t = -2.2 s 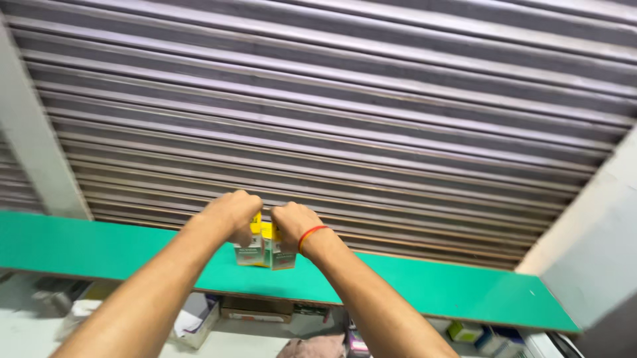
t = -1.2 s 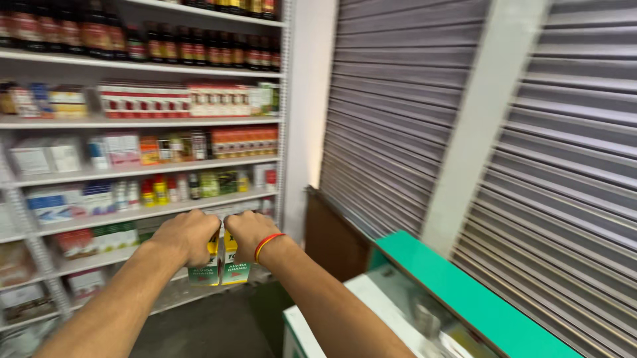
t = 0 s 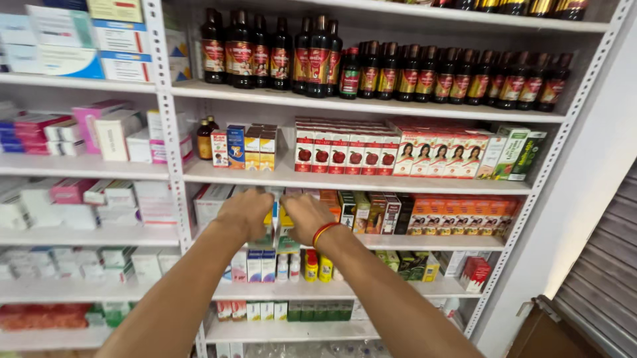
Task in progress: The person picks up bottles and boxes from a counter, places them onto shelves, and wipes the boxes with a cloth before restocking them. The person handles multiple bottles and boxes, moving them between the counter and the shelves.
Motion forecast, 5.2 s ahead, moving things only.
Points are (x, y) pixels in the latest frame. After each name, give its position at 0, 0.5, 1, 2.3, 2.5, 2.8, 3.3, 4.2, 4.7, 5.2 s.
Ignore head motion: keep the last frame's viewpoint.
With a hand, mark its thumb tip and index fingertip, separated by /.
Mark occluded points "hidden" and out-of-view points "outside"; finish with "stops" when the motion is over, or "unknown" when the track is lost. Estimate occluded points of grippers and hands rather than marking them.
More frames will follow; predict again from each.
yellow and green Torex box: (264, 230) (268, 149) (282, 140) (291, 137) (289, 138) (288, 137) (289, 136) (290, 132) (285, 112) (285, 112)
yellow and green Torex box: (288, 230) (300, 169) (303, 163) (300, 170) (301, 170) (301, 169) (301, 168) (300, 167) (301, 163) (288, 154)
left hand: (261, 231)/(264, 211) (285, 164)/(292, 145) (286, 158)/(292, 142) (290, 176)/(289, 177) (290, 176)/(291, 177) (289, 177)/(289, 176) (290, 177)/(290, 175) (291, 173)/(290, 169) (285, 168)/(288, 147) (280, 158)/(287, 136)
right hand: (294, 229)/(285, 208) (309, 177)/(303, 155) (310, 167)/(305, 148) (309, 169)/(302, 146) (308, 175)/(302, 145) (307, 176)/(301, 142) (306, 175)/(301, 144) (307, 174)/(300, 142) (305, 168)/(297, 142) (295, 163)/(304, 140)

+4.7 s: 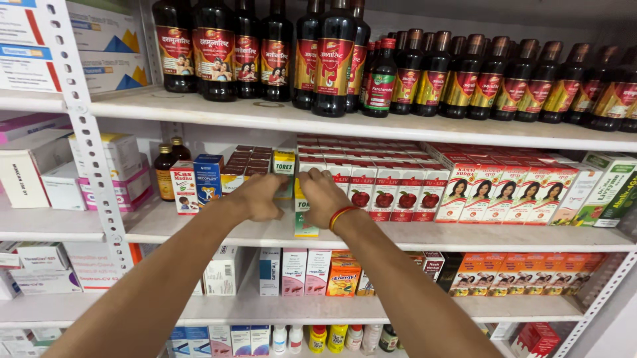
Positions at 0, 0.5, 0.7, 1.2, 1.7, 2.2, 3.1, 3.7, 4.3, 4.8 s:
yellow and green Torex box: (305, 211) (286, 198) (285, 194) (287, 179) (286, 181) (279, 183) (280, 183) stops
left hand: (281, 216)/(286, 183) (274, 203)/(285, 169) (274, 205)/(277, 169) (275, 187)/(274, 168) (274, 178)/(274, 164) (285, 213)/(284, 212) (285, 216)/(279, 210) (286, 238)/(288, 239) outside unknown
right hand: (310, 215)/(299, 177) (296, 208)/(309, 174) (299, 244)/(304, 224) (311, 242)/(305, 229) (312, 238)/(306, 228) (313, 234)/(303, 229) (310, 232)/(301, 227) (307, 254)/(308, 228) outside unknown

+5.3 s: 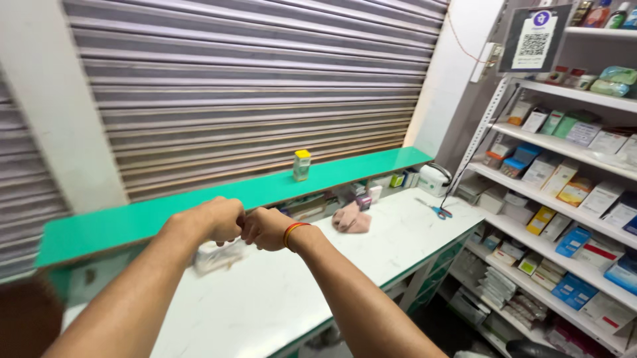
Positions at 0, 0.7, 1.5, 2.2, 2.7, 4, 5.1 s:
yellow and green Torex box: (302, 165) (302, 165) (296, 172) (125, 202) hidden hidden hidden
left hand: (235, 230)/(238, 234) (278, 175)/(281, 176) (290, 172)/(286, 166) (105, 213)/(83, 204) unknown
right hand: (260, 243)/(250, 242) (298, 178)/(285, 180) (297, 177)/(290, 167) (123, 212)/(92, 197) unknown

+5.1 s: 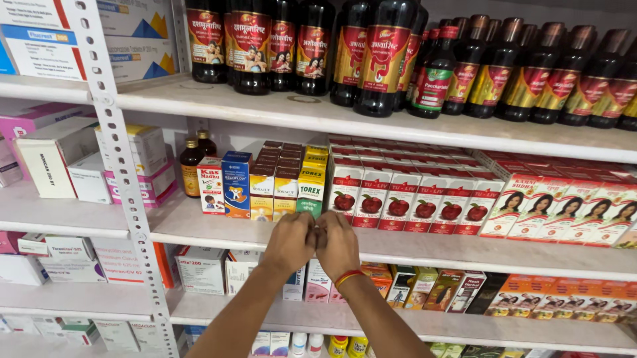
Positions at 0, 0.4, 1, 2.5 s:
yellow and green Torex box: (311, 194) (312, 190) (312, 190) (301, 204)
left hand: (312, 231)/(309, 227) (310, 232)/(310, 227) (309, 229)/(309, 221) outside
right hand: (324, 230)/(321, 222) (323, 231)/(317, 220) (325, 234)/(316, 216) outside

